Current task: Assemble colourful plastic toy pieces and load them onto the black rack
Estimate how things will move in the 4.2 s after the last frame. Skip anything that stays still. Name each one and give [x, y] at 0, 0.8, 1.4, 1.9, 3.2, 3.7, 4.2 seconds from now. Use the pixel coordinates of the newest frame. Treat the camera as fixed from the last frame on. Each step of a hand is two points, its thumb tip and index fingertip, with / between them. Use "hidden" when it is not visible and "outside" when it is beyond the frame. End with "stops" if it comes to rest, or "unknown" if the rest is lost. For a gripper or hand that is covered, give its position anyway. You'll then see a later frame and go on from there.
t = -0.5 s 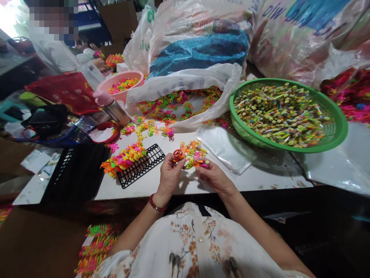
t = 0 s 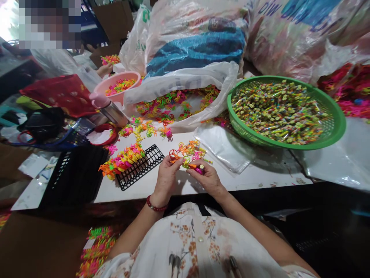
orange and green toy bicycle: [178, 158] [183, 169] [185, 168] [187, 175] [183, 167] stops

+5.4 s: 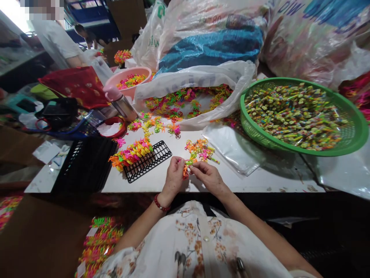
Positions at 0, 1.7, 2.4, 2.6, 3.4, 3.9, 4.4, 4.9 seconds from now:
pink and yellow toy bicycle: hidden [188, 161] [178, 161] [180, 160] [180, 161] [181, 153] [173, 154] [166, 154]
handful of candy sticks: hidden hidden hidden hidden hidden [262, 107] [204, 114] [182, 133]
left hand: [185, 158]/[183, 163] [190, 157]/[184, 155] [180, 156]/[177, 155] [182, 156]/[178, 155] [182, 156]/[179, 156] [184, 150]/[181, 148] unknown
right hand: [190, 168]/[190, 171] [203, 150]/[200, 150] unknown

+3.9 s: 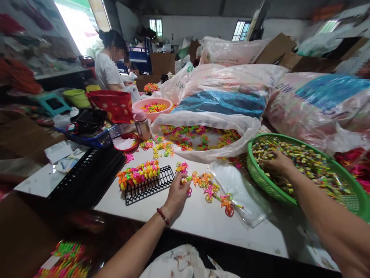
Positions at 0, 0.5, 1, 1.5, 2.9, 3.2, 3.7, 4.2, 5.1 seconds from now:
pink and yellow toy bicycle: [187, 185] [179, 183] [172, 182] [173, 193] [192, 199] [197, 190] hidden hidden hidden
handful of candy sticks: [266, 157] [215, 153] [189, 162] stops
orange toy bicycle with red wheel: hidden hidden hidden hidden hidden [173, 158] [181, 170] [195, 193] [196, 192]
right hand: [261, 160]/[266, 157] [212, 157]/[215, 150] [192, 160]/[192, 158] [186, 192]/[187, 194] [200, 204]/[196, 198] [206, 202]/[202, 195] [203, 195]/[197, 191] [200, 196]/[198, 195] [205, 200]/[204, 200]

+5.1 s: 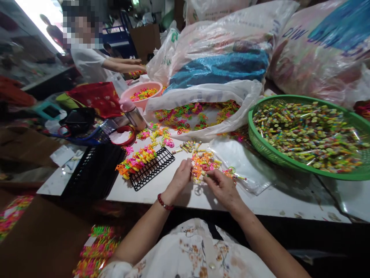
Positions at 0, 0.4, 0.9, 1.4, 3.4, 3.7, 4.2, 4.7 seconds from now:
pink toy bicycle: [168, 142] [171, 142] [174, 142] [181, 149] [198, 166] hidden hidden hidden
left hand: [189, 159]/[190, 167] [170, 143]/[173, 141] [173, 145]/[172, 141] [181, 150]/[179, 149] [180, 152]/[181, 155] [174, 142]/[172, 135] unknown
right hand: [205, 177]/[205, 177] [191, 163]/[188, 162] [183, 155]/[181, 154] [194, 164]/[194, 165] [209, 167]/[210, 163] [195, 154]/[192, 149] [189, 146]/[185, 145] [184, 143]/[187, 147]

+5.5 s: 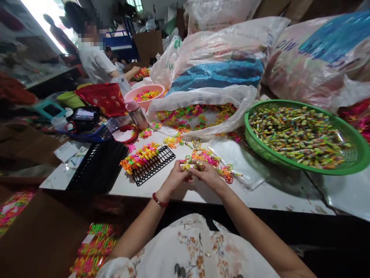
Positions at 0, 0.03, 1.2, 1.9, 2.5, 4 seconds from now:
green and yellow toy bicycle: [187, 164] [187, 164] [188, 173] [189, 175] [189, 176] [195, 169]
left hand: [193, 172]/[187, 164] [194, 173]/[188, 164] [185, 164]/[184, 169] [188, 165]/[187, 172] [188, 165]/[186, 172] [175, 135]/[173, 136]
right hand: [188, 168]/[189, 164] [188, 169]/[189, 166] [195, 171]/[197, 173] [195, 175]/[196, 174] [194, 178]/[195, 175] [202, 176]/[198, 172]

